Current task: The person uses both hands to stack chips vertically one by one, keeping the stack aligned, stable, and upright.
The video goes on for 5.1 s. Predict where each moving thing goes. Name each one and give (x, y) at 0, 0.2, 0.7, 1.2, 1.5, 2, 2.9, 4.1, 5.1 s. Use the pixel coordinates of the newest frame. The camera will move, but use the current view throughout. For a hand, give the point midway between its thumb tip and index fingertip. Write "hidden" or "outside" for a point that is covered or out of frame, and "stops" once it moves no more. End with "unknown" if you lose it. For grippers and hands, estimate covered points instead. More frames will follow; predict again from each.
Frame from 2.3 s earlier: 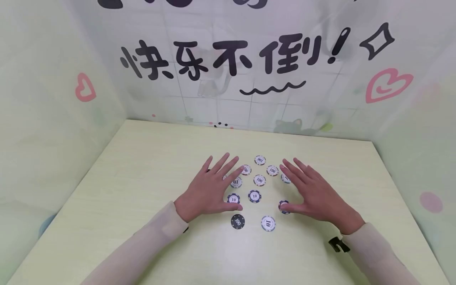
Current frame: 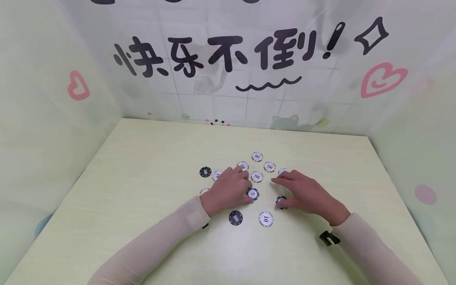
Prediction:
blue-rimmed 10 poker chip: (253, 194) (252, 195) (251, 199) (251, 206) (251, 208) (250, 212) (252, 222) (252, 226) (252, 220)
left hand: (244, 196) (244, 196) (242, 200) (242, 207) (242, 210) (241, 214) (242, 223) (241, 225) (242, 221)
right hand: (268, 194) (263, 195) (255, 199) (252, 203) (252, 205) (251, 210) (253, 219) (256, 221) (260, 219)

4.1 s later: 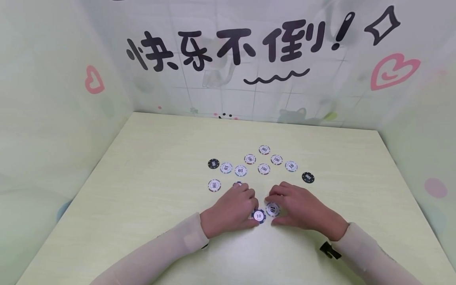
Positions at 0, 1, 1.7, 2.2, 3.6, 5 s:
white and light blue 10 poker chip: (273, 209) (273, 209) (273, 209) (273, 209) (272, 208) (259, 211)
right hand: (263, 211) (266, 210) (274, 205) (269, 209) (268, 208) (256, 210)

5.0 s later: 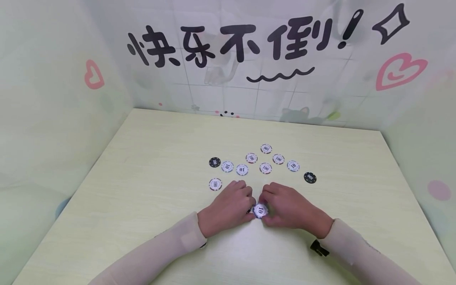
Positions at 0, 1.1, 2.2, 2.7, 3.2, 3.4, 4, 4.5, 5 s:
black 100 poker chip: (247, 208) (247, 208) (245, 207) (245, 206) (246, 205) (248, 205) (255, 208) (259, 210) (260, 211)
left hand: (246, 211) (235, 207) (233, 208) (233, 206) (235, 206) (236, 207) (243, 209) (248, 210) (250, 210)

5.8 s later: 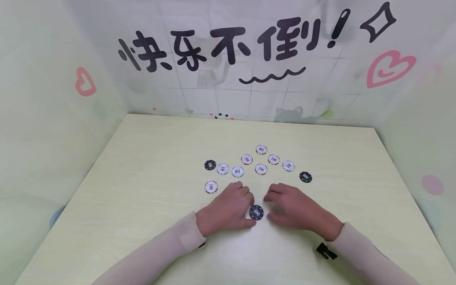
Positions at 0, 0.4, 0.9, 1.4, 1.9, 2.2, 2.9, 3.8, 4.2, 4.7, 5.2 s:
blue-rimmed 10 poker chip: hidden (286, 194) (287, 194) (287, 193) (287, 193) (286, 194) (280, 195) (268, 204) (262, 208) (258, 211) (256, 211)
right hand: (260, 207) (280, 193) (282, 196) (282, 195) (282, 195) (281, 195) (275, 196) (263, 204) (258, 208) (254, 210) (254, 211)

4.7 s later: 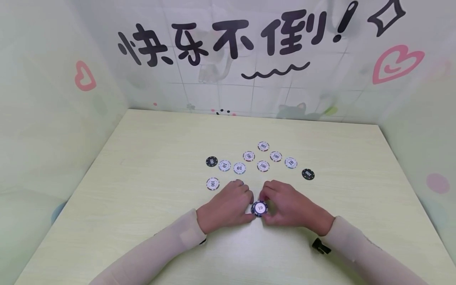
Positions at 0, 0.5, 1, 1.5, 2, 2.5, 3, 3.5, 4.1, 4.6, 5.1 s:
right hand: (256, 208) (256, 209) (260, 207) (269, 200) (283, 188) (296, 179) (302, 175) stops

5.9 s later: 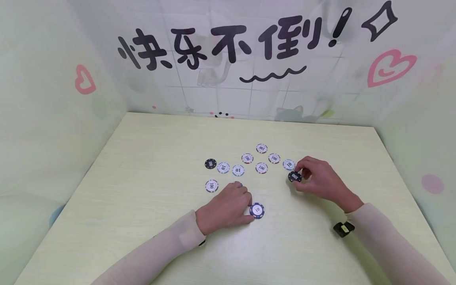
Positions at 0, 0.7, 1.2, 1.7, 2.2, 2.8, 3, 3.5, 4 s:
black 100 poker chip: (295, 177) (283, 184) (274, 192) (265, 201) (260, 207) stops
right hand: (288, 179) (277, 186) (267, 194) (258, 203) (252, 208) (250, 210) (250, 210) (250, 210) (257, 200)

